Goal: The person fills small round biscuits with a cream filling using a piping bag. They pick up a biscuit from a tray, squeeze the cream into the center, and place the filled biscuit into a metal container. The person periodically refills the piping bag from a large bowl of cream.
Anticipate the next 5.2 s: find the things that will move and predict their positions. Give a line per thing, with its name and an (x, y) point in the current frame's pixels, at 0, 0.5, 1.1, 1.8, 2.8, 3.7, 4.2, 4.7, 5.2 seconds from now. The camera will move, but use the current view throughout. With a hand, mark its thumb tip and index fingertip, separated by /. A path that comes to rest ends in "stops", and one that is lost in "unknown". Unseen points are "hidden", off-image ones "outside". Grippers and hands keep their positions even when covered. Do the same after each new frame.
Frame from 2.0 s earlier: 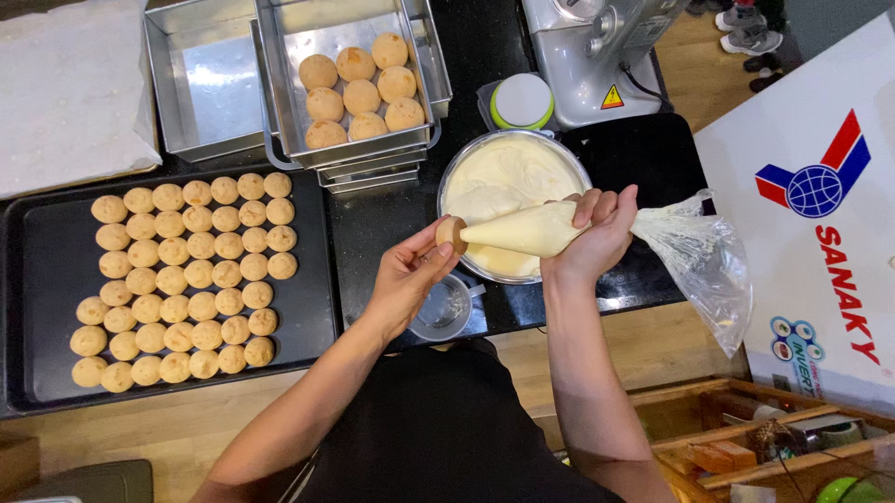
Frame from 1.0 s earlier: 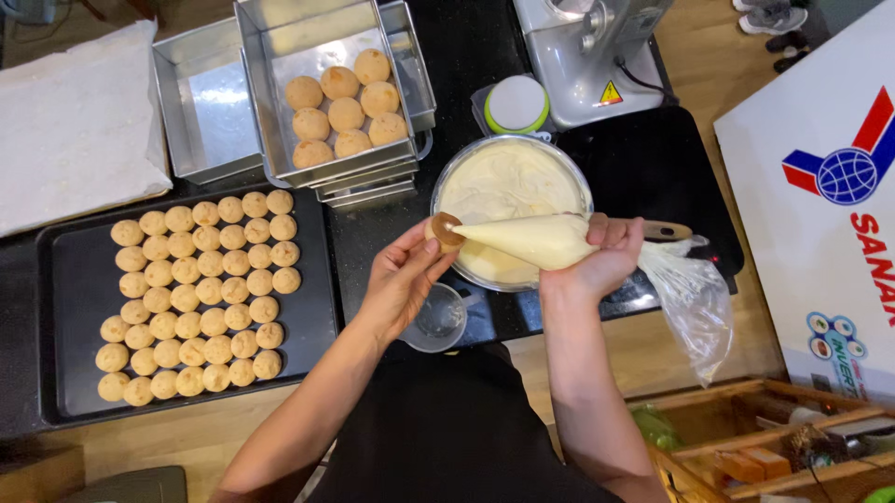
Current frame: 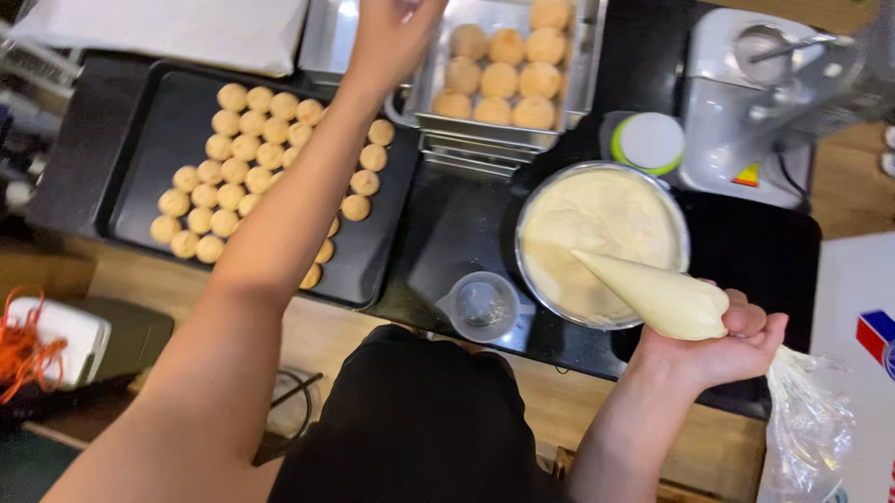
piping bag of cream: (706, 312) (588, 245) (546, 233) (560, 248) (567, 244) (613, 241) (694, 291) (681, 283) (608, 250)
small round biscuit: (355, 207) (342, 215) (402, 223) (423, 238) (434, 234) (454, 224) outside (482, 9) (482, 9)
right hand: (781, 322)/(735, 340) (657, 219)/(620, 257) (620, 209)/(570, 240) (637, 203)/(593, 247) (646, 204)/(602, 244) (699, 219)/(650, 247) (782, 291)/(731, 312) (751, 279)/(710, 301) (670, 222)/(640, 252)

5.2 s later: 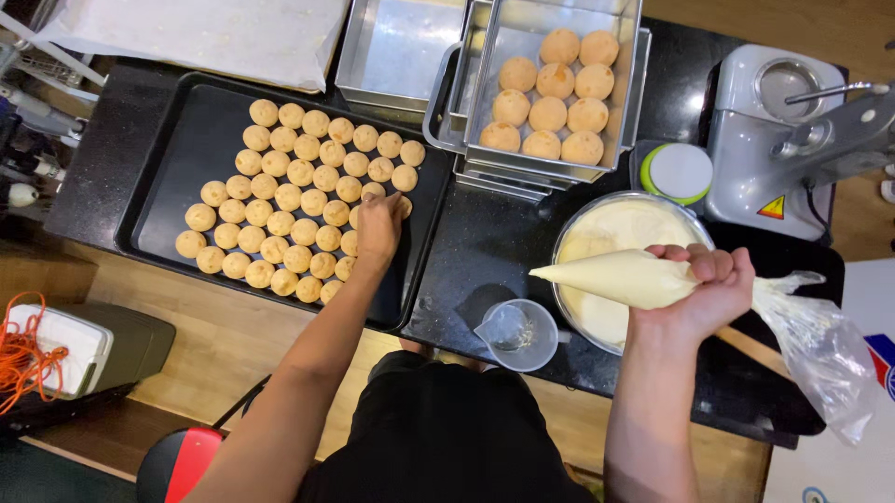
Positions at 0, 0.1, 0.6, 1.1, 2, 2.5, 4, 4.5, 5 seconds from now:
piping bag of cream: (678, 279) (672, 278) (637, 265) (644, 273) (645, 270) (635, 272) (640, 269) (686, 267) (747, 309)
small round biscuit: (401, 207) (401, 207) (473, 240) (496, 254) (506, 256) (506, 257) (513, 262) (520, 259) (555, 4)
left hand: (400, 206)/(398, 196) (400, 206)/(400, 197) (461, 245)/(472, 225) (486, 257)/(499, 233) (501, 260)/(513, 235) (502, 261)/(514, 237) (512, 267)/(518, 244) (506, 248)/(530, 244) (563, 20)/outside
right hand: (743, 254)/(716, 283) (734, 250)/(708, 278) (719, 239)/(673, 267) (738, 235)/(681, 277) (731, 225)/(678, 269) (712, 220)/(670, 268) (719, 224)/(672, 262) (796, 246)/(734, 272) (859, 303)/(798, 330)

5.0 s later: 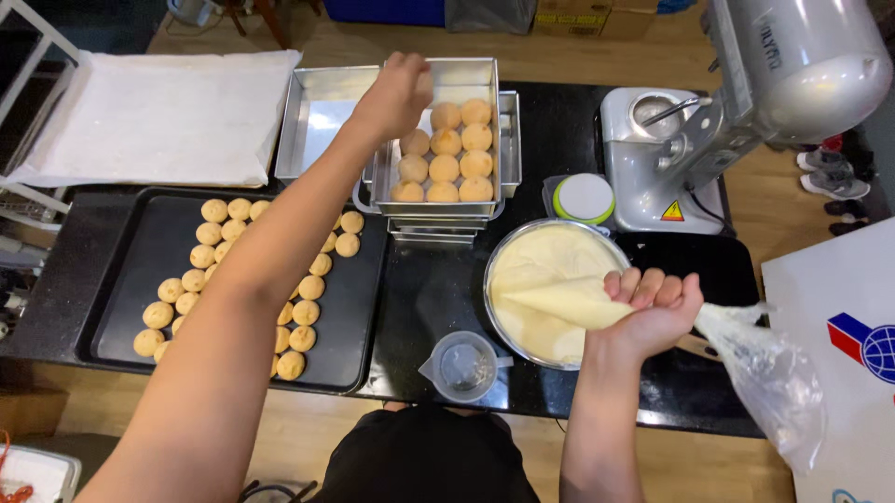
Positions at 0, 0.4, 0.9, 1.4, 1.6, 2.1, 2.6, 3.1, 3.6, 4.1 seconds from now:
piping bag of cream: (622, 303) (638, 307) (531, 227) (617, 243) (610, 292) (644, 357) (654, 409) (584, 331) (554, 312) (554, 308)
small round biscuit: (417, 92) (426, 117) (397, 123) stops
small round biscuit: (347, 245) (347, 245) (347, 245) (347, 245) (347, 245) (347, 244) (348, 243) (467, 292) (454, 295) (455, 297)
left hand: (427, 102)/(428, 72) (426, 109)/(433, 91) (563, 161)/(585, 204) (642, 256)/(644, 223) (503, 294)/(506, 257) (345, 245)/(337, 233) (351, 239)/(342, 230) (448, 291)/(462, 274) (438, 305)/(451, 278) (440, 307)/(451, 279)
right hand: (701, 278)/(664, 312) (721, 276)/(680, 311) (530, 228)/(512, 222) (603, 238)/(583, 232) (643, 279)/(626, 280) (716, 355)/(664, 348) (714, 419)/(658, 403) (666, 324)/(605, 345) (632, 284)/(579, 321) (614, 270)/(577, 313)

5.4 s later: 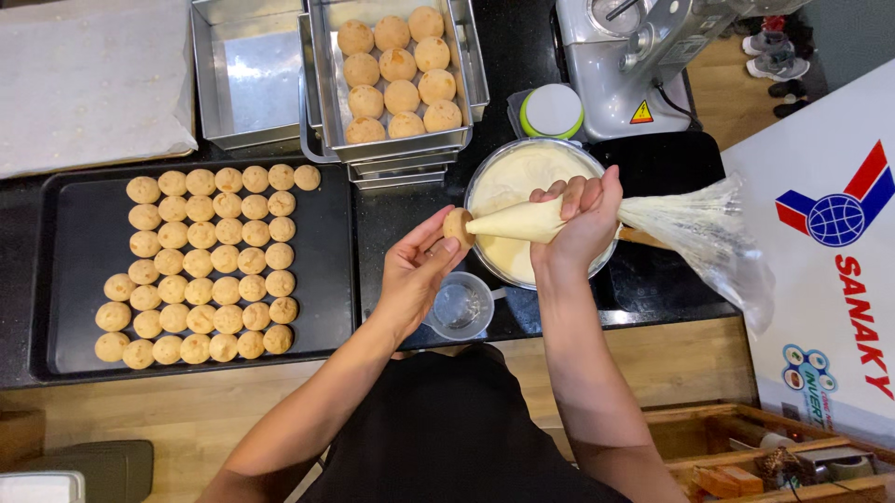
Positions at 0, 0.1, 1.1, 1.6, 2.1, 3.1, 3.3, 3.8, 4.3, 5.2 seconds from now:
piping bag of cream: (571, 217) (572, 217) (632, 217) (645, 225) (630, 223) (572, 199) (556, 196) (532, 173) (541, 187) (546, 192)
small round biscuit: (457, 228) (459, 229) (443, 35) outside outside outside stops
small round biscuit: (306, 177) (306, 177) hidden hidden hidden (302, 173) (308, 177) (384, 193) (423, 199) (441, 203)
left hand: (453, 243)/(454, 210) (455, 243)/(457, 211) (448, 57)/(431, 21) outside outside (313, 173)/(304, 164) (312, 176)/(307, 168) (370, 199)/(374, 176) (411, 208)/(420, 180) (434, 213)/(441, 184)
right hand: (619, 168)/(591, 215) (620, 170)/(593, 215) (685, 188)/(654, 219) (698, 201)/(666, 230) (678, 195)/(651, 227) (623, 156)/(598, 200) (607, 152)/(583, 195) (594, 129)/(551, 170) (611, 126)/(569, 186) (609, 132)/(575, 189)

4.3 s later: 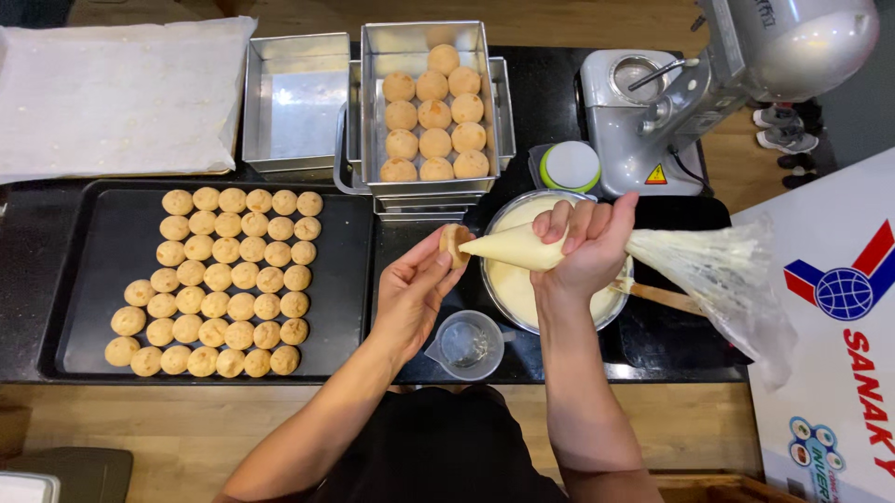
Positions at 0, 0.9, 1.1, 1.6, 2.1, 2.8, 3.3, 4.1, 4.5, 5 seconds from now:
piping bag of cream: (571, 246) (575, 251) (578, 252) (574, 250) (576, 252) (645, 261) (656, 278) (666, 276) (666, 274) (625, 265)
small round biscuit: (456, 246) (470, 251) (472, 251) (476, 251) (473, 251) (491, 218) (436, 46) (422, 51) (409, 52) (393, 53)
left hand: (444, 254)/(454, 227) (464, 260)/(472, 233) (467, 259)/(476, 234) (471, 261)/(479, 236) (475, 261)/(476, 232) (488, 219)/(503, 202) (457, 65)/(449, 30) (423, 58)/(456, 45) (400, 72)/(415, 54) (374, 72)/(401, 39)
right hand: (642, 197)/(598, 248) (639, 201)/(604, 251) (637, 200)/(605, 253) (632, 198)/(604, 250) (639, 203)/(606, 248) (715, 236)/(674, 268) (726, 260)/(689, 288) (736, 262)/(697, 290) (737, 259)/(697, 290) (692, 239)/(661, 276)

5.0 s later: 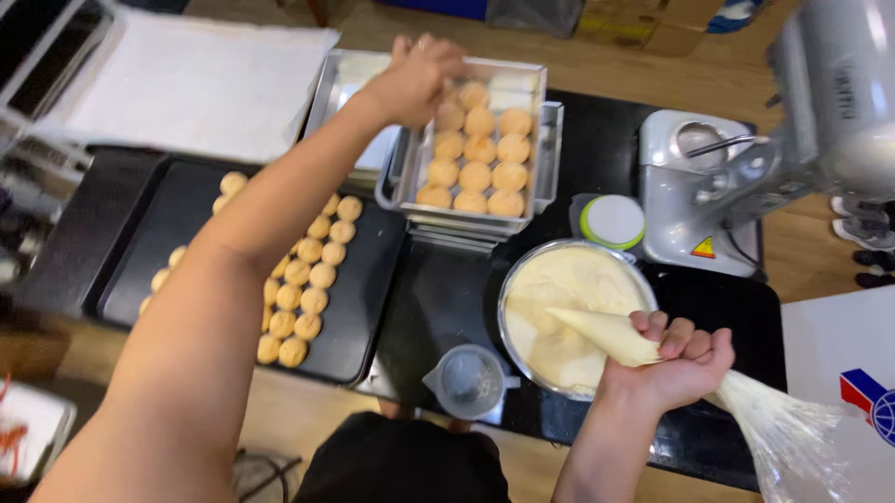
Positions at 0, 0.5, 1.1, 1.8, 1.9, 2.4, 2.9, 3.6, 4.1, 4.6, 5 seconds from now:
piping bag of cream: (650, 345) (542, 279) (431, 260) (558, 264) (570, 267) (578, 279) (563, 274) (558, 276) (570, 280) (578, 290) (577, 292)
small round biscuit: (292, 352) (292, 352) (281, 340) (421, 252) (439, 253) (463, 266) (464, 269) (465, 269) (475, 270) (483, 279) (486, 285)
left hand: (436, 98)/(469, 72) (272, 303)/(272, 298) (284, 344)/(278, 336) (405, 255)/(422, 231) (422, 253)/(441, 230) (449, 269)/(469, 245) (454, 272)/(471, 250) (456, 272)/(473, 251) (468, 282)/(479, 249) (480, 291)/(487, 260) (485, 297)/(491, 265)
right hand: (730, 337)/(686, 367) (592, 244)/(573, 284) (457, 207)/(449, 246) (628, 221)/(583, 265) (646, 229)/(595, 269) (664, 235)/(610, 283) (633, 224)/(593, 274) (612, 220)/(582, 269) (640, 236)/(598, 276) (639, 241)/(597, 284) (625, 235)/(592, 275)

